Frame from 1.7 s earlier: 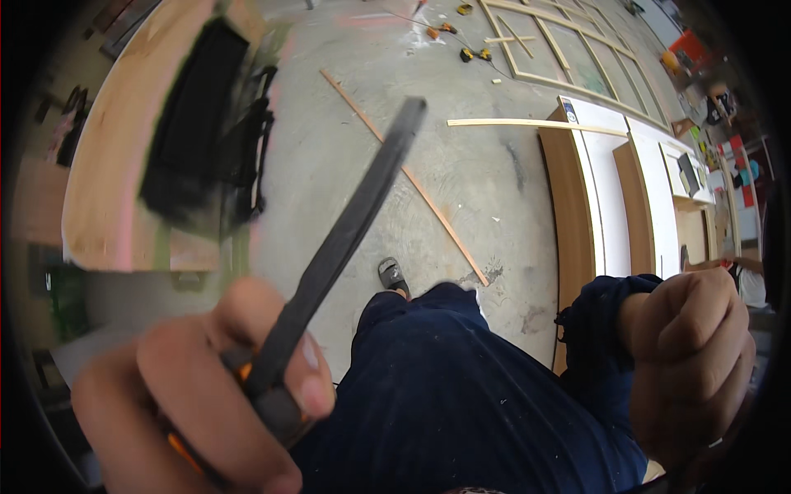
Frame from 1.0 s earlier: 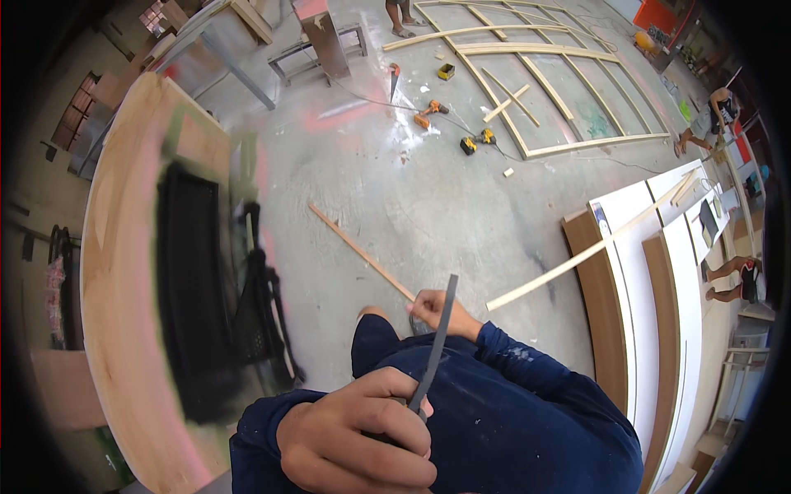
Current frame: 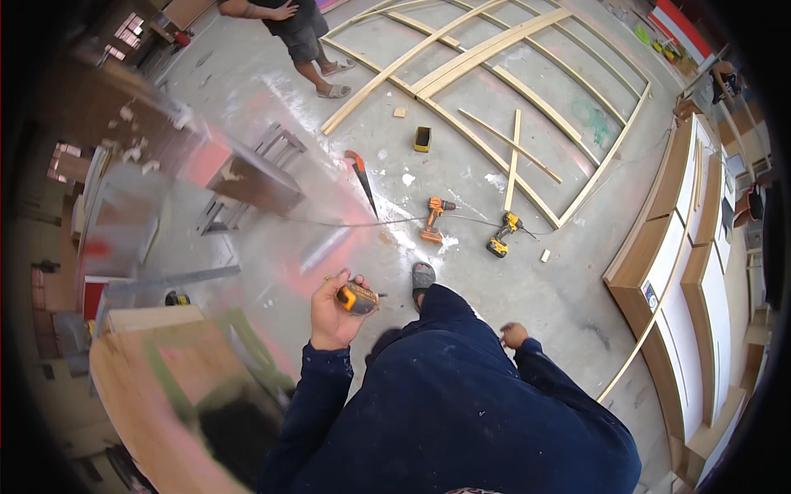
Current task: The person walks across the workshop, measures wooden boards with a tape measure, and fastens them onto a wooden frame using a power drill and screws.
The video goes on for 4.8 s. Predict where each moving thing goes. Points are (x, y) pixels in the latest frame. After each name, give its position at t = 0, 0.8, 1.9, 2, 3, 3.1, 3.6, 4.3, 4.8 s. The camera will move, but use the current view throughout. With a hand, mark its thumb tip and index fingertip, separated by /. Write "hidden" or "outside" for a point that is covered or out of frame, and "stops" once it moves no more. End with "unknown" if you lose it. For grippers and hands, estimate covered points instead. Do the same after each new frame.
yellow and black tape measure: (356, 298) (368, 97) (401, 101) (401, 101) (395, 106) (395, 108) (394, 117) (399, 108) (401, 106)
short pale wooden strip: (512, 143) (512, 143) (495, 157) (494, 158) (443, 84) (443, 84) (429, 86) (432, 79) (431, 77)
left hand: (342, 281)/(345, 281) (374, 86)/(378, 95) (404, 102)/(402, 102) (406, 102)/(405, 102) (398, 112)/(396, 105) (396, 113)/(395, 106) (401, 121)/(398, 114) (403, 109)/(402, 104) (406, 106)/(402, 104)
right hand: (497, 330)/(491, 327) (477, 203)/(470, 204) (489, 157)/(495, 157) (490, 157)/(495, 158) (446, 76)/(445, 80) (445, 75)/(445, 81) (413, 98)/(427, 99) (413, 100)/(418, 103) (417, 98)/(415, 101)

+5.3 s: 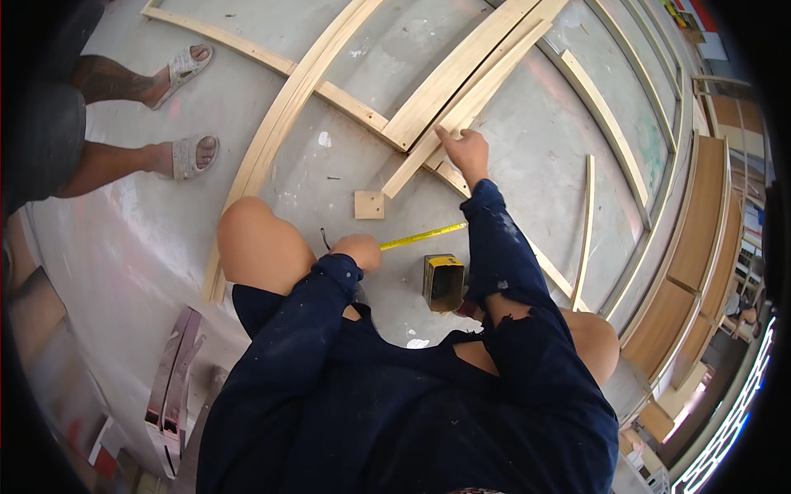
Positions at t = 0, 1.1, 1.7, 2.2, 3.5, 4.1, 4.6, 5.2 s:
yellow and black tape measure: (365, 252) (352, 243) (348, 241) (347, 242) (336, 262) (334, 260) (342, 260) (354, 246)
short pale wooden strip: (470, 101) (476, 90) (475, 91) (471, 99) (456, 109) (455, 112) (464, 105) (475, 91)
left hand: (370, 258)/(368, 260) (355, 250)/(354, 250) (351, 248)/(349, 247) (351, 245)/(348, 245) (348, 241)/(349, 246) (350, 242)/(347, 245) (353, 242)/(350, 247) (357, 245)/(356, 248)
right hand: (443, 133)/(459, 142) (441, 114)/(461, 124) (442, 114)/(460, 117) (442, 112)/(461, 116) (438, 110)/(471, 106) (438, 113)/(470, 108) (441, 115)/(471, 111) (444, 114)/(461, 118)

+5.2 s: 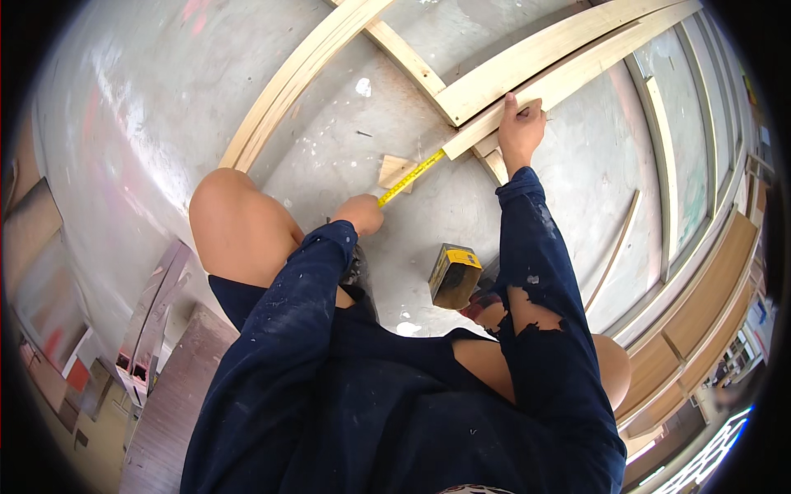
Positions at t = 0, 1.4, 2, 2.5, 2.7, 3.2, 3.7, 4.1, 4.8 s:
yellow and black tape measure: (368, 212) (369, 211) (357, 224) (358, 214) (362, 213) (360, 214) (363, 214) (366, 218) (370, 217)
short pale wooden strip: (550, 84) (547, 80) (534, 92) (535, 88) (553, 85) (564, 70) (559, 74) stops
right hand: (507, 97)/(525, 107) (508, 95)/(527, 102) (506, 94)/(536, 100) (500, 94)/(537, 96) (505, 96)/(543, 92) (527, 101)/(521, 83) (529, 99)/(520, 84) stops

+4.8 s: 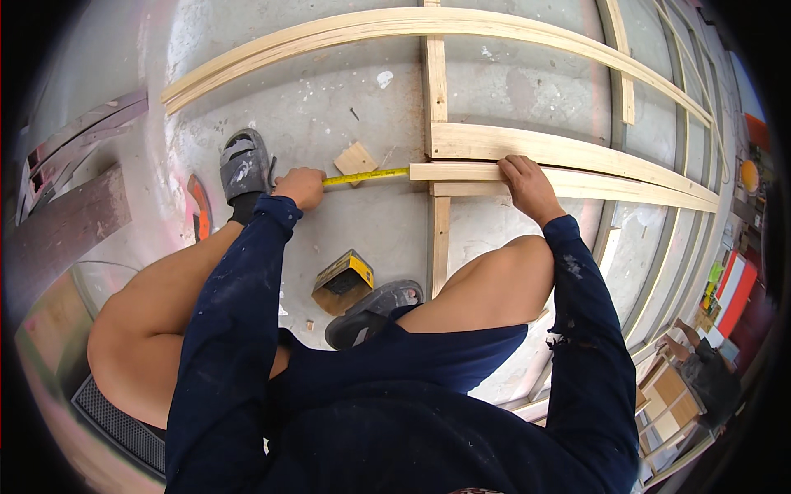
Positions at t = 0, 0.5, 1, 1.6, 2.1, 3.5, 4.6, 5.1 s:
yellow and black tape measure: (307, 186) (305, 186) (303, 180) (301, 174) (300, 176) (301, 176) (295, 180) (300, 166)
left hand: (314, 189)/(318, 184) (313, 189)/(315, 184) (310, 185)/(315, 180) (308, 178)/(313, 174) (307, 180)/(312, 177) (310, 181)/(314, 178) (305, 163)/(302, 162) (319, 148)/(317, 142)

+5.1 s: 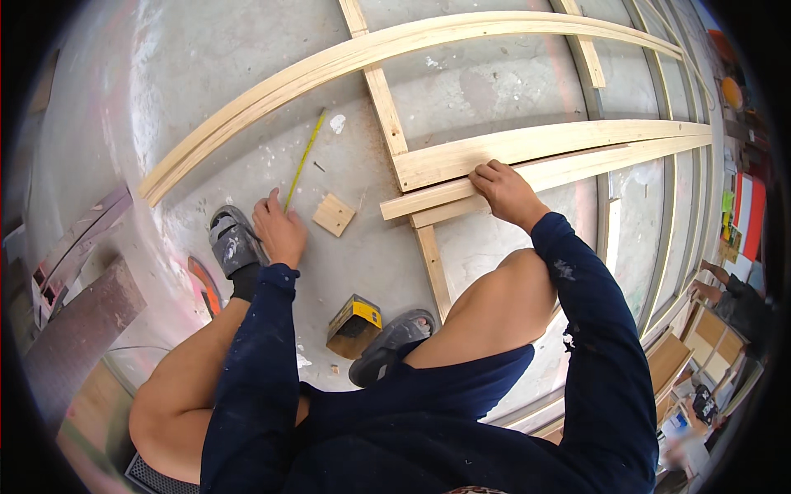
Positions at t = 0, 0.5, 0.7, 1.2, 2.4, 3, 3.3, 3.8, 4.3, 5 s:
left hand: (294, 208)/(292, 202) (420, 204)/(414, 198) (417, 202)/(405, 197) (420, 204)/(408, 195) (416, 202)/(408, 196) (414, 203)/(406, 196) (415, 202)/(407, 195) (413, 203)/(406, 196) (414, 199)/(405, 193) (404, 199)/(403, 189)
right hand: (485, 188)/(475, 179) (486, 191)/(473, 179) (484, 191)/(472, 179) (487, 192)/(472, 178) (494, 191)/(488, 171) (495, 189)/(486, 170) (495, 190)/(488, 171) (493, 190)/(486, 173) (484, 183)/(491, 167) (482, 179)/(495, 156)

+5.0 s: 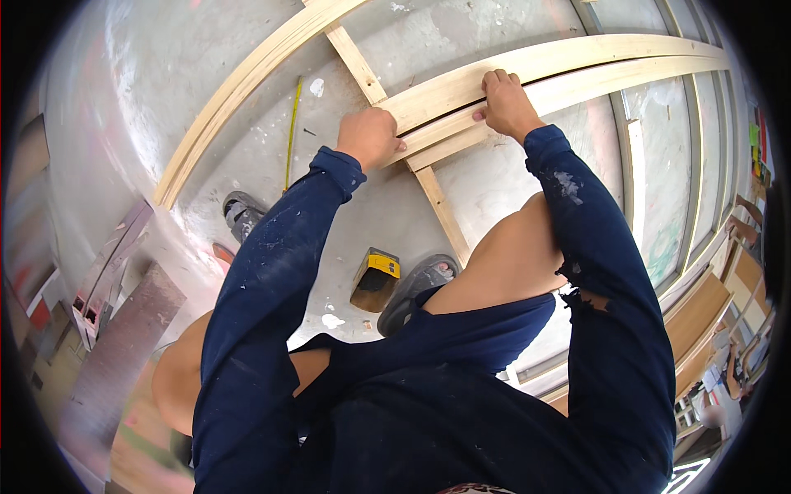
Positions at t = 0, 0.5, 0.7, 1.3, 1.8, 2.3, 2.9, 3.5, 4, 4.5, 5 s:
short pale wooden strip: (501, 107) (482, 112) (475, 125) (541, 88) (548, 102) (545, 96) (526, 78) (523, 89) (526, 96) (537, 94) (540, 94)
yellow and black cordless drill: hidden hidden hidden hidden (448, 384) (448, 384) (450, 384) (437, 385) (412, 385) (412, 358) (410, 356)
left hand: (399, 147)/(397, 137) (397, 147)/(451, 130) (406, 144)/(461, 130) (397, 129)/(453, 119) (394, 119)/(453, 113) (392, 118)/(451, 110) (377, 121)/(438, 104) (386, 138)/(442, 117) (394, 135)/(450, 119) (392, 124)/(452, 115) (393, 119)/(453, 110)
right hand: (479, 113)/(489, 87) (478, 111)/(487, 87) (487, 115)/(502, 93) (487, 396)/(496, 389) (364, 358)/(365, 364) (394, 360)/(393, 363) (439, 377)/(441, 381) (442, 378)/(433, 381) (416, 393)/(410, 389) (400, 345)/(407, 351) (462, 393)/(465, 387)

